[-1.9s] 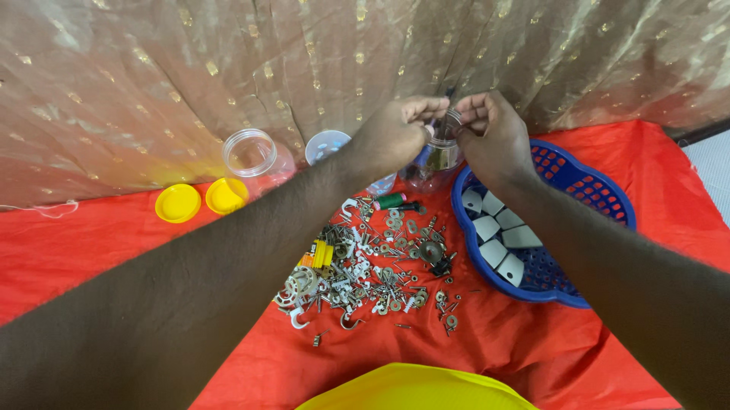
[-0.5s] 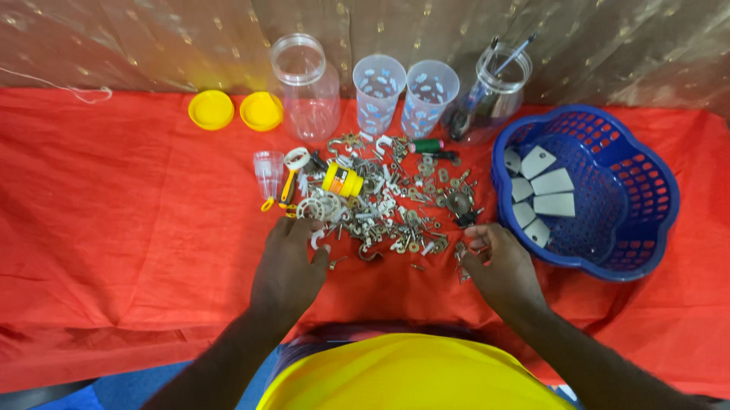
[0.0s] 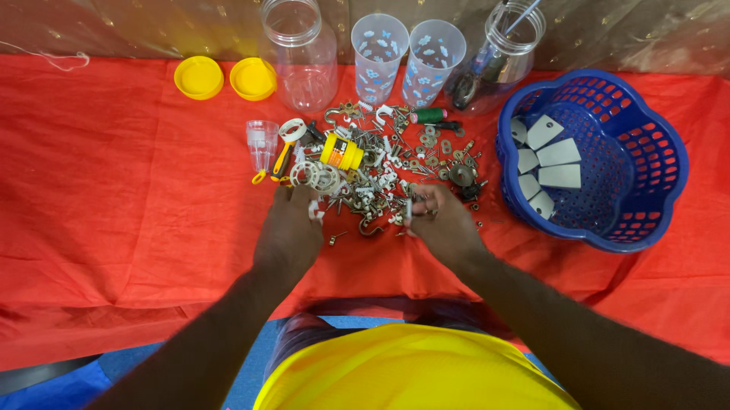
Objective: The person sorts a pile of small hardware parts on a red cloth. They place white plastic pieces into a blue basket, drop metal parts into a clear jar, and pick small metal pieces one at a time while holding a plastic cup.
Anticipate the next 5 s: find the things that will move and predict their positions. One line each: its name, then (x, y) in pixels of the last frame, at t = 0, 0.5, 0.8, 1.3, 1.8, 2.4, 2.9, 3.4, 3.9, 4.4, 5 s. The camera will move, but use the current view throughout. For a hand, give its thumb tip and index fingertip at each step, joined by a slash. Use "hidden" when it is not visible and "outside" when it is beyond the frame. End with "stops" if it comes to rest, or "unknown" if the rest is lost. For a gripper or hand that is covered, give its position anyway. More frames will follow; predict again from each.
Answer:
white perforated plastic ring: (326, 179) (326, 179) (326, 179) (326, 179) (326, 179) (326, 179) (320, 173) (313, 168) (307, 162) (304, 154) (354, 165)
pile of small hardware parts: (376, 178) (379, 176) (382, 183) (375, 163) (372, 162) stops
left hand: (315, 220)/(313, 195) (351, 243)/(352, 208) (340, 251)/(342, 215) (350, 221)/(355, 180) (329, 213)/(330, 186) (325, 209)/(327, 181) (317, 197)/(318, 179) (310, 197)/(308, 159) (321, 172)/(302, 142) (287, 140)/(314, 157) (336, 163)/(342, 165)
right hand: (413, 219)/(416, 191) (468, 247)/(482, 227) (436, 234)/(445, 212) (385, 224)/(367, 190) (399, 202)/(393, 181) (364, 192)/(347, 155) (348, 196)/(331, 148) (362, 168)/(366, 148) (371, 185)/(375, 172) (357, 190)/(362, 175) (369, 171)/(359, 162)

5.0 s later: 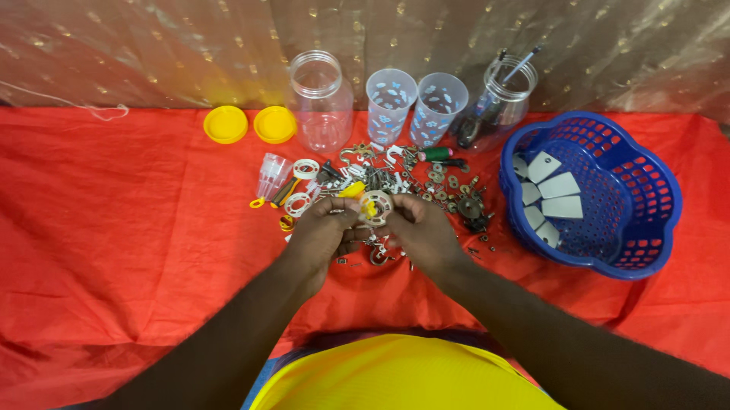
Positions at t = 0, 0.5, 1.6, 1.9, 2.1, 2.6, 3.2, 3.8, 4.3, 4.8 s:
white perforated plastic ring: (375, 207) (489, 195) (584, 239) (575, 209) (527, 201) (461, 200) (590, 225) (579, 239) stops
white perforated plastic ring: (298, 204) (298, 204) (298, 204) (298, 204) (298, 204) (298, 204) (298, 204) (298, 204) (308, 207) (325, 194)
left hand: (357, 205)/(361, 207) (417, 218)/(420, 226) (468, 235)/(468, 238) (507, 230)/(504, 235) (519, 225)/(508, 224) (443, 216)/(442, 219) (407, 227)/(407, 228) (398, 230)/(394, 230) (318, 222)/(303, 204) (334, 206)/(331, 202)
right hand: (387, 212)/(377, 204) (501, 200)/(499, 191) (598, 239)/(589, 236) (589, 215)/(578, 211) (542, 207)/(532, 205) (473, 213)/(473, 210) (606, 233)/(610, 228) (597, 243)/(604, 241) (576, 212)/(573, 208) (439, 233)/(432, 229)

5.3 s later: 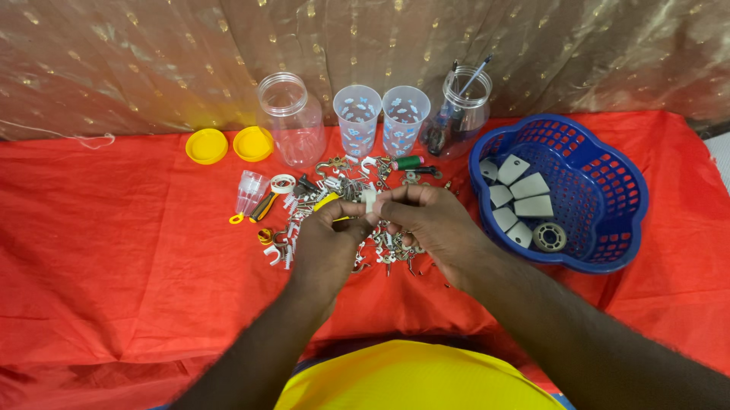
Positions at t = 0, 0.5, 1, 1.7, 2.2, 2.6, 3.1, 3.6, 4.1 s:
white perforated plastic ring: (370, 203) (391, 210) (406, 215) (566, 209) (571, 217) (571, 212) (564, 214) stops
white perforated plastic ring: (283, 183) (283, 183) (283, 183) (283, 183) (283, 183) (283, 183) (288, 182) (288, 188) (362, 195)
left hand: (371, 221)/(370, 219) (388, 229)/(379, 221) (409, 238)/(398, 227) (442, 235)/(435, 236) (447, 224)/(442, 227) (400, 218)/(398, 220) (293, 196)/(290, 177) (288, 196)/(286, 190) (345, 191)/(356, 197)
right hand: (380, 206)/(376, 209) (393, 215)/(391, 227) (414, 226)/(414, 231) (580, 210)/(581, 207) (583, 216)/(586, 218) (583, 199)/(594, 192) (428, 230)/(427, 224) (412, 246)/(412, 239) (415, 218)/(409, 215)

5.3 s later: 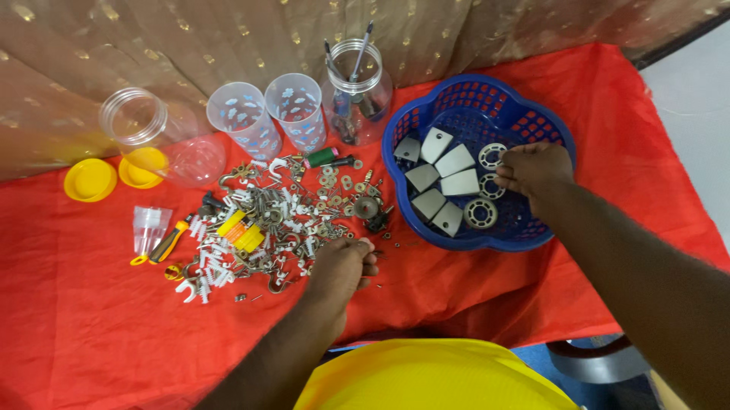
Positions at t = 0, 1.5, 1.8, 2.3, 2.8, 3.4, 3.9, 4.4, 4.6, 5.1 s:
white perforated plastic ring: (494, 156) (466, 167) stops
yellow screwdriver bit holder: (241, 231) (233, 246) (186, 238) (130, 258) (112, 279) (98, 287) stops
left hand: (365, 244)/(373, 252) (244, 252)/(214, 241) (180, 239)/(197, 236) (110, 261)/(139, 254) (98, 275)/(126, 269) (149, 298)/(152, 307) (247, 312)/(231, 266) (251, 313)/(246, 270) (246, 314)/(239, 274) (252, 316)/(244, 274)
right hand: (503, 156)/(508, 157) (294, 273)/(294, 265) (285, 272)/(288, 264) (274, 269)/(278, 264) (272, 273)/(274, 267) (317, 269)/(323, 248) (317, 285)/(312, 229) (310, 286)/(283, 262) (326, 288)/(302, 266) (322, 286)/(321, 241)

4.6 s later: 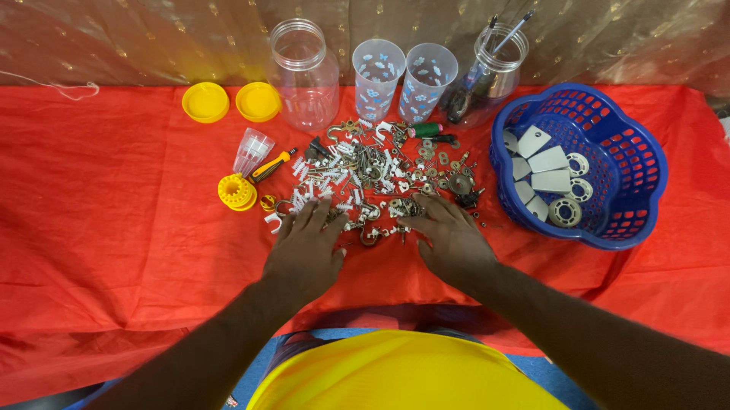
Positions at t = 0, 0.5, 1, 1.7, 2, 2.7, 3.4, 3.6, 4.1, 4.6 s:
plastic cup with blue pattern: (425, 82) (425, 82) (425, 82) (425, 82) (431, 76) (373, 180) (286, 205) (282, 201) (299, 195) (310, 188)
small white wall plug: hidden hidden hidden hidden hidden hidden hidden (388, 177) (410, 176) (329, 158)
left hand: (342, 252)/(341, 215) (348, 255)/(346, 215) (321, 200)/(310, 172) (379, 127)/(367, 86) (373, 181)/(364, 154) (397, 212)/(371, 166) (318, 227)/(276, 189) (311, 226)/(269, 188) (321, 228)/(284, 185) (330, 223)/(298, 175)
right hand: (422, 244)/(403, 219) (418, 241)/(424, 201) (405, 227)/(406, 190) (409, 168)/(425, 112) (414, 118)/(425, 86) (392, 208)/(385, 197) (388, 211)/(381, 184) (394, 213)/(389, 183) (410, 180)/(408, 177) (348, 179)/(337, 165)

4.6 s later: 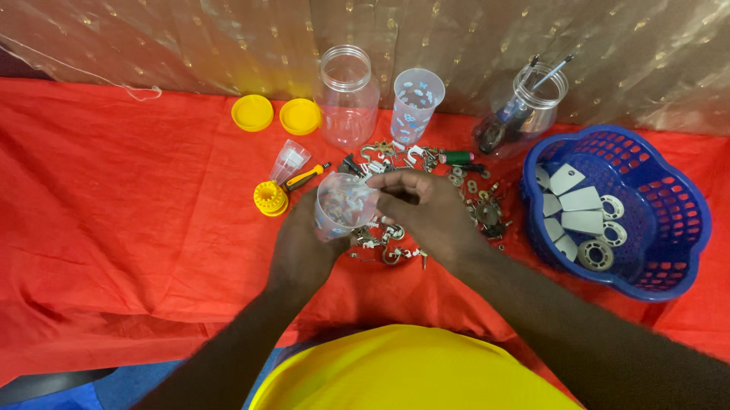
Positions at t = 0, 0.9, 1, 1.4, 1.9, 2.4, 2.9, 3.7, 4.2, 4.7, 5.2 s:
plastic cup with blue pattern: (343, 206) (332, 207) (333, 207) (345, 200) (347, 205) (355, 209) (353, 203) (364, 190) (365, 181) (365, 173) (366, 180)
small white wall plug: hidden hidden hidden hidden (425, 208) (427, 215) (430, 193) (392, 157) hidden hidden hidden
left hand: (359, 241)/(335, 192) (344, 244)/(322, 193) (344, 245)/(324, 192) (354, 237)/(322, 177) (353, 243)/(332, 186) (358, 247)/(336, 191) (356, 244)/(331, 183) (370, 232)/(358, 180) (377, 224)/(359, 167) (379, 223)/(354, 159) (378, 224)/(361, 170)
right hand: (381, 202)/(372, 188) (419, 213)/(422, 200) (425, 215)/(426, 204) (429, 222)/(422, 202) (430, 216)/(434, 211) (425, 223)/(434, 219) (434, 201)/(438, 197) (404, 167)/(393, 161) (435, 180)/(433, 170) (422, 198)/(414, 189) (437, 181)/(435, 173)

